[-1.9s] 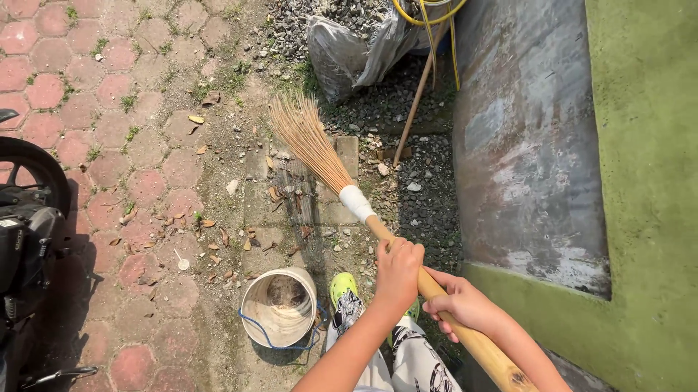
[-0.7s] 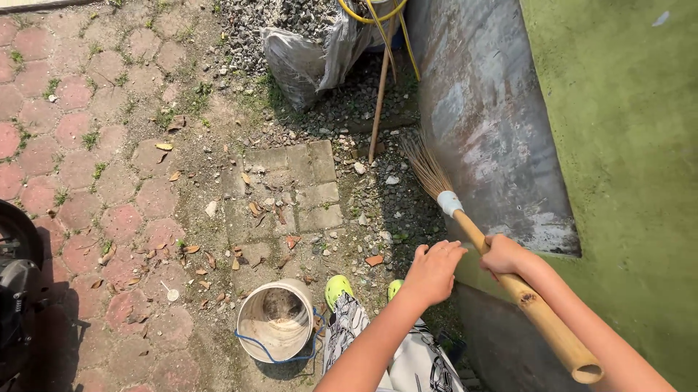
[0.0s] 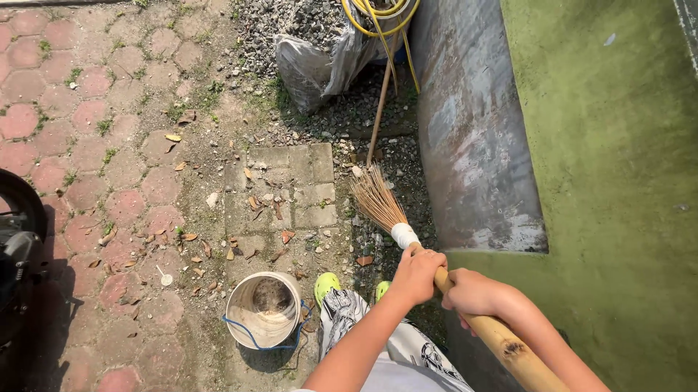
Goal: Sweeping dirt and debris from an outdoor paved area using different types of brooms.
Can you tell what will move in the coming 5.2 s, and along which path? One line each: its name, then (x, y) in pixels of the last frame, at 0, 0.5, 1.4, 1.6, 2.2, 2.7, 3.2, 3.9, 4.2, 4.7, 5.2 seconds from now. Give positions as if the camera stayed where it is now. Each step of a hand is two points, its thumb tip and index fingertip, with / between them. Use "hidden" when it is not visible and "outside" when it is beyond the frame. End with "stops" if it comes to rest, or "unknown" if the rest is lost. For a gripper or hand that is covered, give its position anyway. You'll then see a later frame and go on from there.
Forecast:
stick broom with bamboo handle: (410, 242) (384, 231) (332, 240) (280, 229) (184, 221) (211, 266) (220, 316) (241, 328) (250, 361) (312, 372) (331, 328)
white bucket with blue handle: (264, 310) (264, 310) (264, 310) (264, 310) (264, 310) (264, 310) (274, 306) (266, 322) (302, 340) (395, 330) (402, 337)
left hand: (433, 279)/(441, 269) (411, 276)/(413, 265) (369, 275)/(368, 263) (324, 256)/(326, 252) (252, 225)/(245, 211) (266, 268)/(248, 274) (292, 314)/(286, 321) (271, 321)/(278, 323) (303, 342)/(309, 346) (372, 322)/(382, 330) (334, 273)/(313, 289)
right hand: (446, 303)/(448, 300) (408, 299)/(404, 290) (364, 281)/(364, 279) (323, 280)/(320, 272) (267, 230)/(263, 220) (282, 238)/(275, 236) (285, 272)/(271, 273) (295, 277)/(277, 278) (300, 288)/(281, 297) (343, 294)/(329, 306) (344, 256)/(337, 266)

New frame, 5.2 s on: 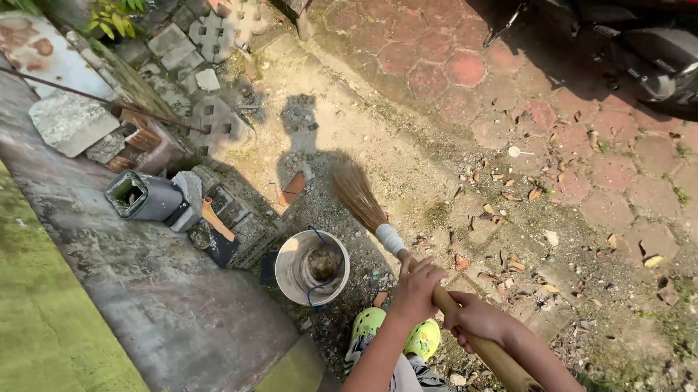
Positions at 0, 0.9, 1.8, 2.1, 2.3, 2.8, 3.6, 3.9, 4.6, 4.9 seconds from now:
stick broom with bamboo handle: (398, 249) (496, 356) (544, 343) (572, 334) (575, 305) (538, 247) (486, 106) (536, 186) (567, 255) (681, 306)
left hand: (435, 295)/(442, 268) outside outside (562, 376)/(564, 376) (574, 360)/(573, 359) (512, 322)/(534, 312) (457, 166)/(479, 159) (500, 236)/(515, 238) (533, 317)/(544, 315) (610, 362)/(626, 366)
right hand: (448, 325)/(438, 303) outside outside outside outside/(587, 372) (509, 313)/(507, 308) (464, 160)/(459, 161) (513, 233)/(506, 233) (543, 316)/(534, 307) (600, 359)/(620, 365)

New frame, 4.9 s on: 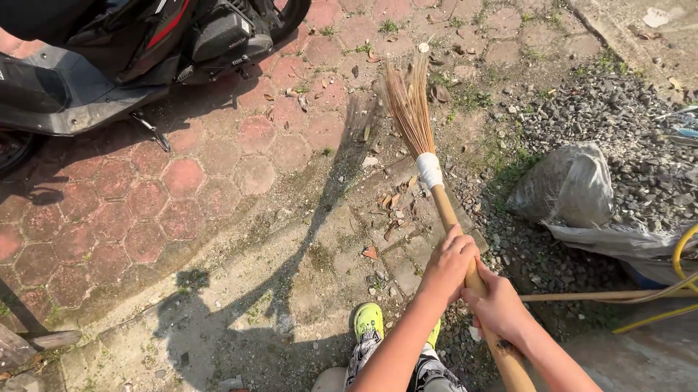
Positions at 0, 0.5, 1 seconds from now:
stick broom with bamboo handle: (435, 185) (490, 277) (515, 315)
left hand: (469, 263)/(474, 256) (564, 342)/(571, 327) (616, 379)/(613, 362)
right hand: (461, 289)/(473, 259) (580, 374)/(560, 352) outside/(616, 377)

